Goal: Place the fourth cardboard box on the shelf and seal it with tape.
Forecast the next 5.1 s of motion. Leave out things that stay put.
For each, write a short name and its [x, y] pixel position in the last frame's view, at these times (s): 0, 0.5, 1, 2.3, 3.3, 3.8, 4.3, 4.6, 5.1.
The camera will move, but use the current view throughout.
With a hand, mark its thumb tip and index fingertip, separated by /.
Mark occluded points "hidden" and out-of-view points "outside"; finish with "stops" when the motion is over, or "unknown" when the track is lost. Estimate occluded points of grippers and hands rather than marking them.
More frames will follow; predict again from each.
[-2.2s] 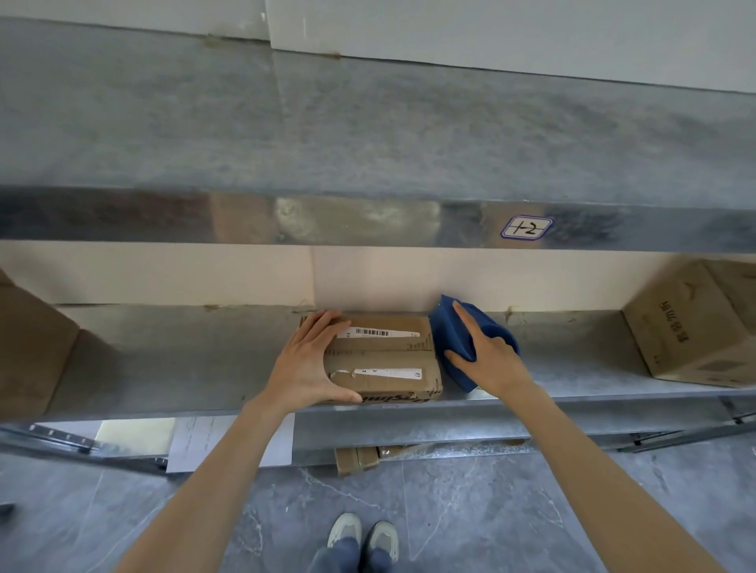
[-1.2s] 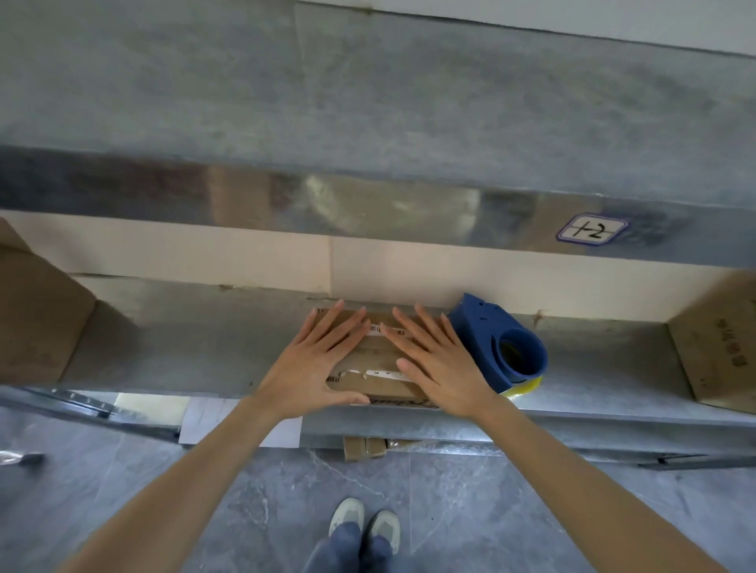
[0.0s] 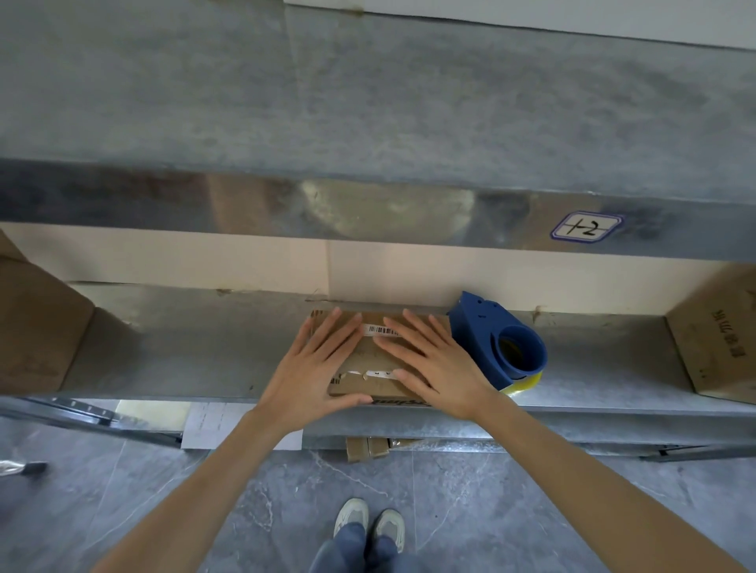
small cardboard box with white labels: [376, 357] [375, 356] [374, 352] [375, 355] [371, 357] [371, 357] [370, 359] [372, 364] [392, 397]
blue tape dispenser: [497, 343] [497, 343] [497, 343] [508, 348] [502, 337] [496, 338] [498, 343] [490, 344] [461, 412]
left hand: [373, 394]/[359, 323] [375, 389]/[357, 322] [368, 385]/[326, 313] [379, 367]/[331, 335] [383, 405]/[337, 371] [390, 401]/[351, 372] [416, 402]/[377, 366] [405, 406]/[375, 368] [368, 404]/[357, 370]
right hand: [394, 367]/[378, 333] [395, 356]/[382, 325] [400, 347]/[401, 314] [455, 342]/[446, 304] [489, 367]/[465, 301] [481, 358]/[470, 297] [479, 339]/[470, 300] [474, 349]/[458, 302] [444, 414]/[416, 372]

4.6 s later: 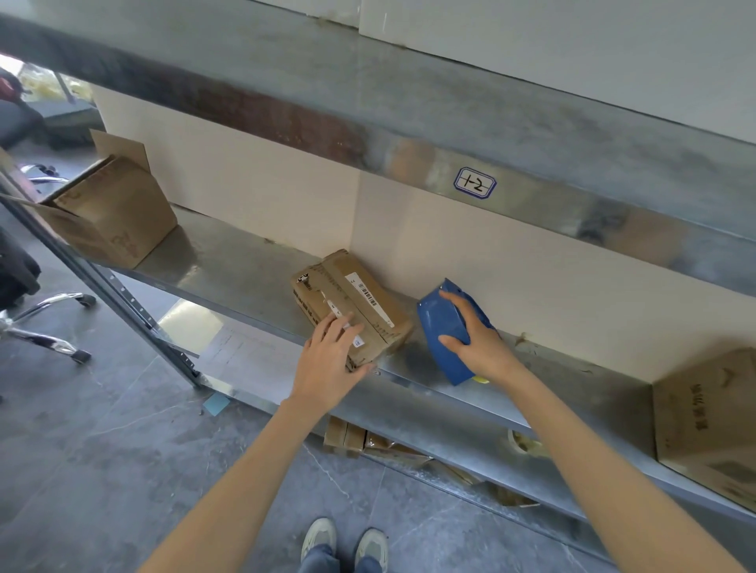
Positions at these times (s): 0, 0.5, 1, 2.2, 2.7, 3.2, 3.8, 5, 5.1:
blue tape dispenser: [456, 332] [401, 353] [405, 397] [413, 389] [406, 389] [403, 388] [407, 395] [413, 399] [413, 397]
left hand: [371, 362]/[359, 326] [339, 338]/[341, 312] [347, 376]/[370, 360] [392, 397]/[393, 367] [378, 378]/[378, 354] [359, 372]/[365, 354] [336, 355]/[334, 357] [347, 382]/[353, 374] [343, 388]/[351, 380]
right hand: [443, 333]/[441, 291] [391, 356]/[378, 314] [396, 411]/[369, 373] [413, 383]/[404, 337] [402, 377]/[398, 335] [401, 378]/[393, 336] [403, 395]/[385, 349] stops

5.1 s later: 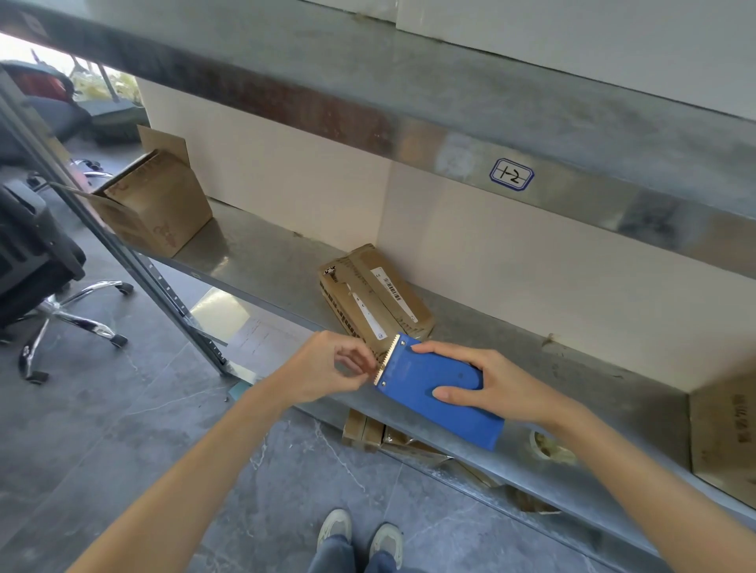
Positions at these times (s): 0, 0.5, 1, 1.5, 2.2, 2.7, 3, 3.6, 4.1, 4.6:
blue tape dispenser: [438, 389] [434, 384] [429, 389] [430, 398] [445, 403] [453, 387] [475, 393] [470, 396] [463, 393] [458, 387]
left hand: [368, 378]/[376, 370] [359, 356]/[360, 349] [335, 351]/[338, 345] [381, 359]/[390, 356] [378, 367]/[378, 355] [374, 352]/[374, 339] [356, 352]/[360, 341] [363, 357]/[373, 337] [365, 357]/[375, 336] [365, 347]/[374, 327]
right hand: [433, 387]/[413, 346] [432, 384]/[413, 342] [425, 387]/[406, 344] [424, 399]/[403, 354] [435, 414]/[416, 358] [442, 392]/[419, 347] [464, 398]/[440, 357] [456, 402]/[434, 362] [450, 398]/[428, 357] [445, 390]/[426, 349]

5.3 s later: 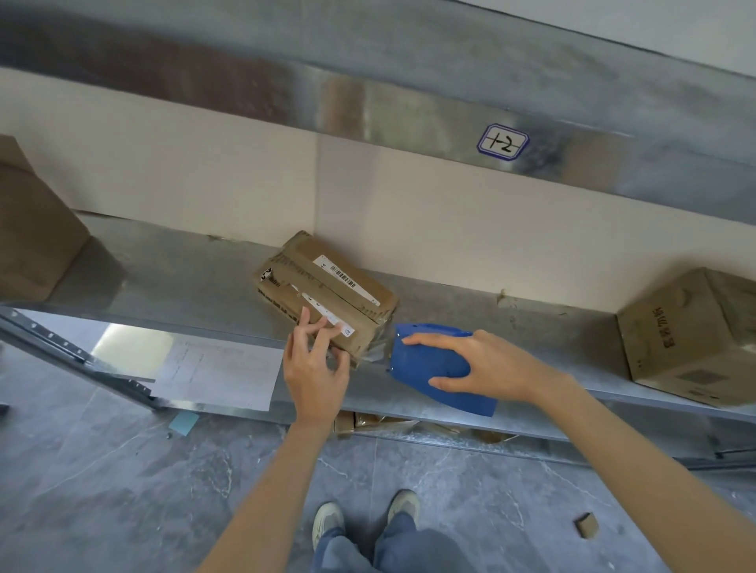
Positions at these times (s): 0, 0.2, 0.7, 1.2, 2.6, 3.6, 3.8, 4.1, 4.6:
small cardboard box with white labels: [326, 295] [326, 295] [330, 297] [305, 303] stops
blue tape dispenser: [442, 369] [441, 364] [442, 341] [394, 345] [435, 313] [410, 307] [406, 296] [405, 287] [403, 288]
left hand: [335, 352]/[340, 330] [345, 365]/[340, 331] [366, 357]/[341, 328] [315, 370]/[296, 337] [314, 366]/[293, 333] stops
right hand: [431, 371]/[403, 334] [431, 368]/[403, 330] [431, 350]/[396, 321] [385, 360]/[343, 339] [426, 324]/[393, 300] [385, 322]/[363, 286] [390, 309]/[382, 266] [386, 298]/[386, 254] [394, 300]/[380, 254]

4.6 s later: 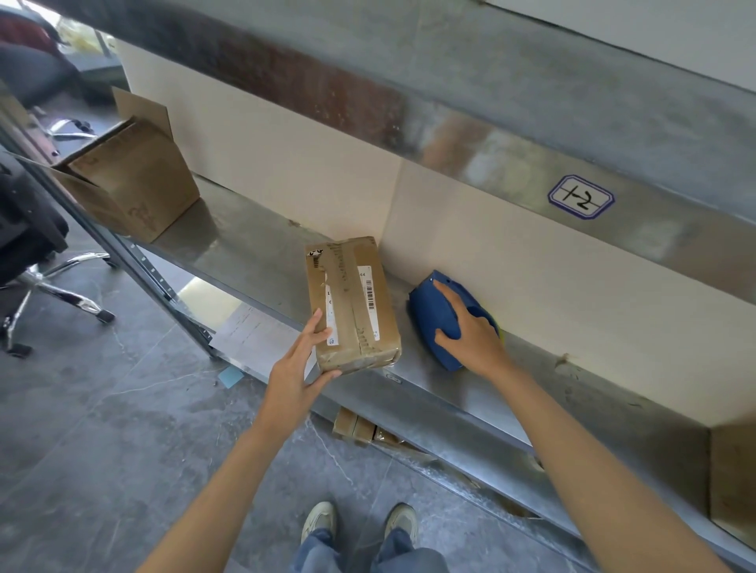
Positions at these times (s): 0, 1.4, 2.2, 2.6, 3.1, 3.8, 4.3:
left hand: [339, 371]/[332, 330] [343, 369]/[331, 332] [331, 354]/[329, 331] [320, 355]/[327, 329] [316, 356]/[328, 330] [328, 345]/[320, 321] [352, 365]/[322, 321]
right hand: [439, 329]/[438, 280] [378, 360]/[380, 316] [378, 340]/[377, 320] [396, 336]/[380, 313] [401, 332]/[379, 315] [382, 336]/[378, 313] [370, 356]/[379, 311]

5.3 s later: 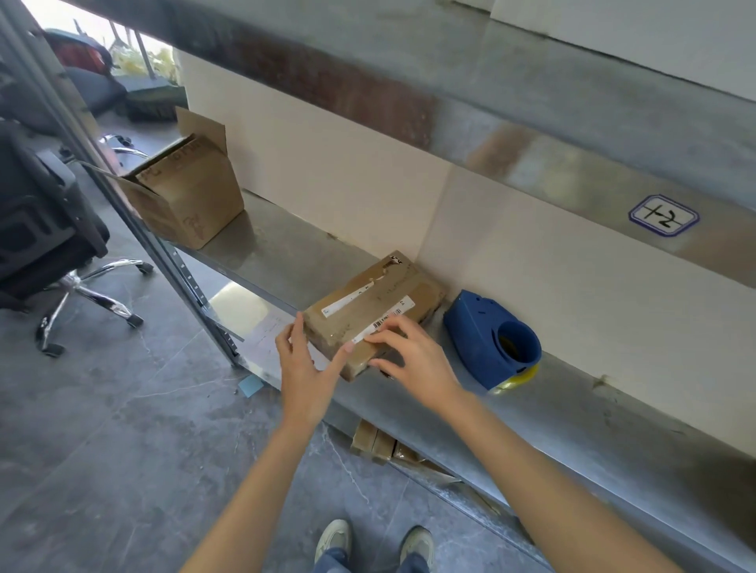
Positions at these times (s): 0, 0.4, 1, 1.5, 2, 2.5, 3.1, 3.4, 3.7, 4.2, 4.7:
small cardboard box with white labels: [373, 312] [360, 307] [369, 303] [376, 301] [394, 313] [403, 316] stops
blue tape dispenser: [493, 341] [493, 341] [493, 341] [493, 341] [491, 337] [491, 336] [489, 334] [494, 337] [507, 327] [477, 378] [475, 400]
left hand: [351, 343]/[305, 312] [325, 327]/[303, 300] [331, 301]/[314, 270] [374, 335]/[347, 296] [385, 345]/[355, 307] [362, 357]/[338, 327] [364, 360]/[340, 333] [371, 358]/[354, 330] [376, 357]/[368, 333] [403, 342]/[415, 323] [399, 383]/[419, 363]
right hand: [373, 363]/[370, 337] [399, 332]/[396, 298] [400, 372]/[398, 325] [405, 359]/[411, 311] [470, 330]/[476, 303] [477, 358]/[485, 313] [477, 342]/[478, 290] [480, 350]/[478, 297] [488, 325]/[486, 289] [476, 400]/[451, 355] [471, 422]/[440, 380]

